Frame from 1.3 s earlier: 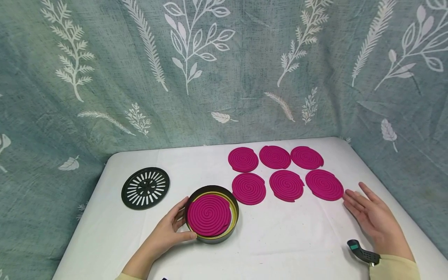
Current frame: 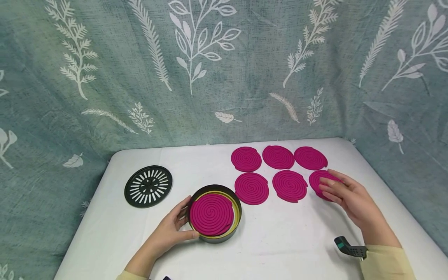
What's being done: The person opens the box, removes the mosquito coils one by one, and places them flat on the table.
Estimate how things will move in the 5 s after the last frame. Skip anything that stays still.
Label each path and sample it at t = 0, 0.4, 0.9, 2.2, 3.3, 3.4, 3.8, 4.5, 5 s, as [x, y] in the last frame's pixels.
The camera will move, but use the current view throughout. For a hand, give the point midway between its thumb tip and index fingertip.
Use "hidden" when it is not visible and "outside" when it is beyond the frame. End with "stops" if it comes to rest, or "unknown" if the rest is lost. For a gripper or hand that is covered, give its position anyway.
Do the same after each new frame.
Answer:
right hand: [329, 175] [299, 171] [265, 174] [217, 190] [218, 184] [219, 184] [220, 185] [223, 189] [224, 194]

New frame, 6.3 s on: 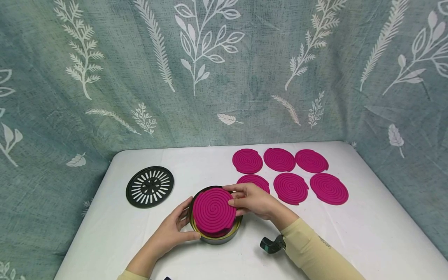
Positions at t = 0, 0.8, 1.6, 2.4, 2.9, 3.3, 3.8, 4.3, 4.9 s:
magenta spiral mosquito coil: [214, 210] [226, 204] [246, 201] [265, 206] [272, 210] [271, 217] [269, 226] [266, 232] [265, 231]
right hand: [231, 194] [245, 190] [265, 190] [283, 195] [291, 199] [289, 205] [285, 210] [283, 214] [286, 212]

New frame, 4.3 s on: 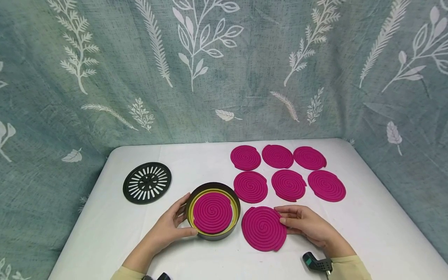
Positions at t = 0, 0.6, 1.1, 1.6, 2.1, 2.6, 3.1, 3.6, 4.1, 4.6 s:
right hand: [281, 211] [284, 209] [285, 207] [287, 205] [287, 204] [288, 200] [270, 187] [243, 182] [225, 188] [216, 189]

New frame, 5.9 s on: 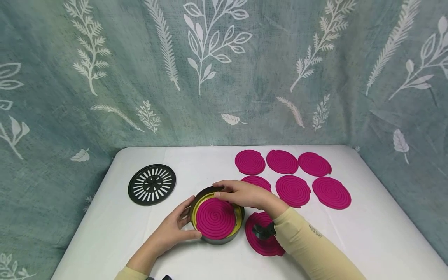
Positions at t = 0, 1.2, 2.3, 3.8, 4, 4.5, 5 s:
magenta spiral mosquito coil: [216, 219] [216, 216] [217, 216] [217, 217] [217, 217] [218, 211] [229, 199]
right hand: [220, 190] [219, 184] [225, 195] [226, 201] [226, 200] [230, 193] [243, 184]

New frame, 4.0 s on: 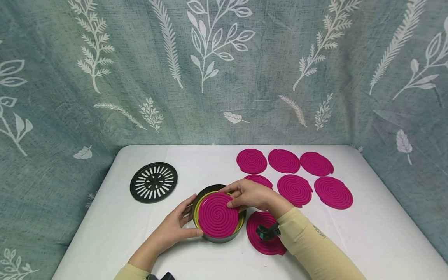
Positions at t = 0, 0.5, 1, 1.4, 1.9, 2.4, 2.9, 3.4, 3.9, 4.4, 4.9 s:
magenta spiral mosquito coil: [218, 215] [220, 209] [231, 198] [244, 194] [270, 199] [284, 205] [299, 209] [307, 217] [311, 224] [313, 227] [313, 228]
right hand: [228, 198] [231, 192] [245, 182] [260, 180] [286, 186] [301, 192] [315, 199] [324, 205] [327, 212] [327, 215] [332, 214]

